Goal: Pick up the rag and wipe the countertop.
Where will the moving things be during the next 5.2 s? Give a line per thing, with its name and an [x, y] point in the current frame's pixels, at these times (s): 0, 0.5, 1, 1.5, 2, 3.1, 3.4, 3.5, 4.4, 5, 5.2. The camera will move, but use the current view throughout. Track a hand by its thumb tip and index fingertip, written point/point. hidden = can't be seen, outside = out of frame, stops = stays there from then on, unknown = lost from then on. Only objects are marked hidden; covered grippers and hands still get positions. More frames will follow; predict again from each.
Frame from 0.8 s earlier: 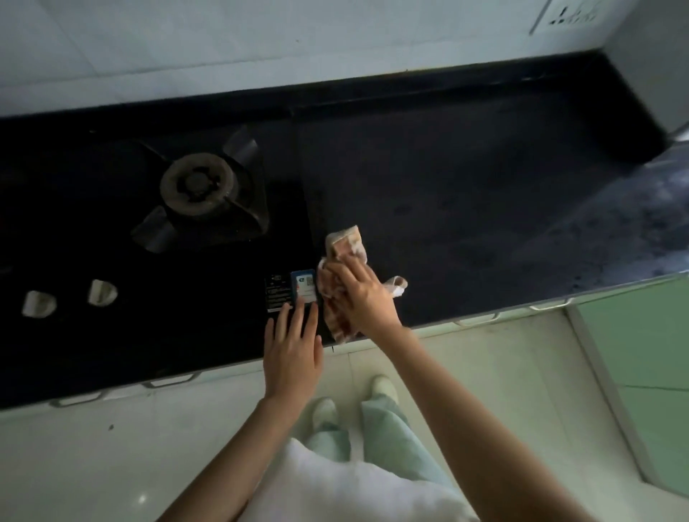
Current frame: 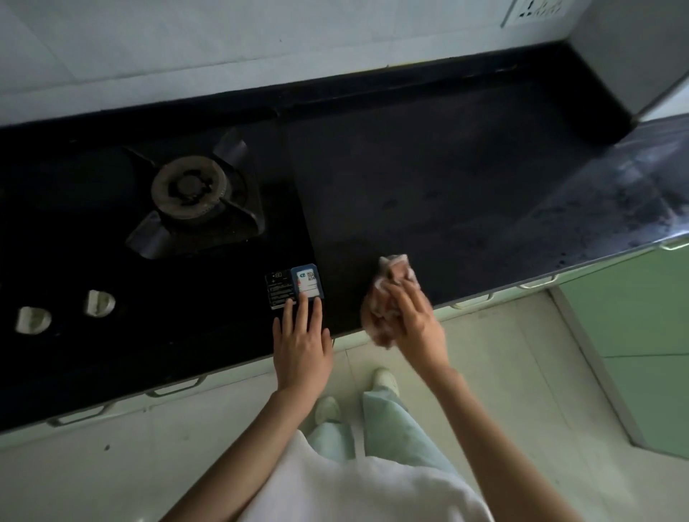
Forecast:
pink and white checked rag: [390, 300] [402, 258] [509, 219] [486, 254] [450, 214] [607, 225] [573, 192] [562, 205] [613, 215] [547, 181] [577, 171]
left hand: [323, 335]/[313, 306] [343, 325]/[335, 298] [407, 287]/[399, 263] [413, 283]/[399, 266] [412, 281]/[400, 260] [490, 235]/[485, 223] [494, 236]/[487, 223] [493, 235]/[486, 223] [512, 217]/[505, 198] [516, 215]/[501, 202] [519, 213]/[500, 204]
right hand: [388, 313]/[384, 284] [394, 270]/[392, 241] [506, 220]/[506, 194] [485, 264]/[479, 235] [444, 226]/[440, 197] [603, 234]/[613, 209] [567, 200]/[568, 177] [558, 216]/[557, 194] [614, 222]/[607, 200] [545, 192]/[541, 163] [574, 176]/[574, 152]

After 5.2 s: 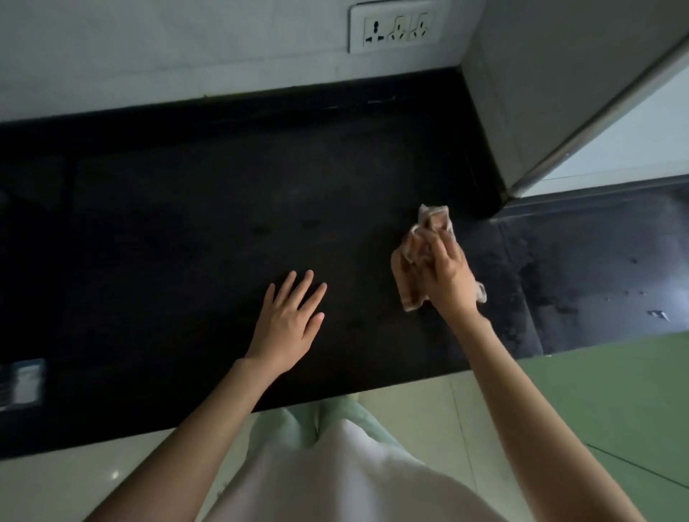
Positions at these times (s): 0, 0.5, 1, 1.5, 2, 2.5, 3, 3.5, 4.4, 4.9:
pink and white checked rag: [424, 256] [320, 220] [363, 265] [184, 408] outside outside outside outside outside outside
left hand: [319, 313]/[319, 289] [318, 317]/[319, 288] [290, 313]/[287, 290] [79, 462]/[82, 424] outside outside outside outside outside outside
right hand: [419, 262]/[424, 231] [319, 233]/[309, 204] [368, 270]/[370, 236] [176, 427]/[186, 368] outside outside outside outside outside outside

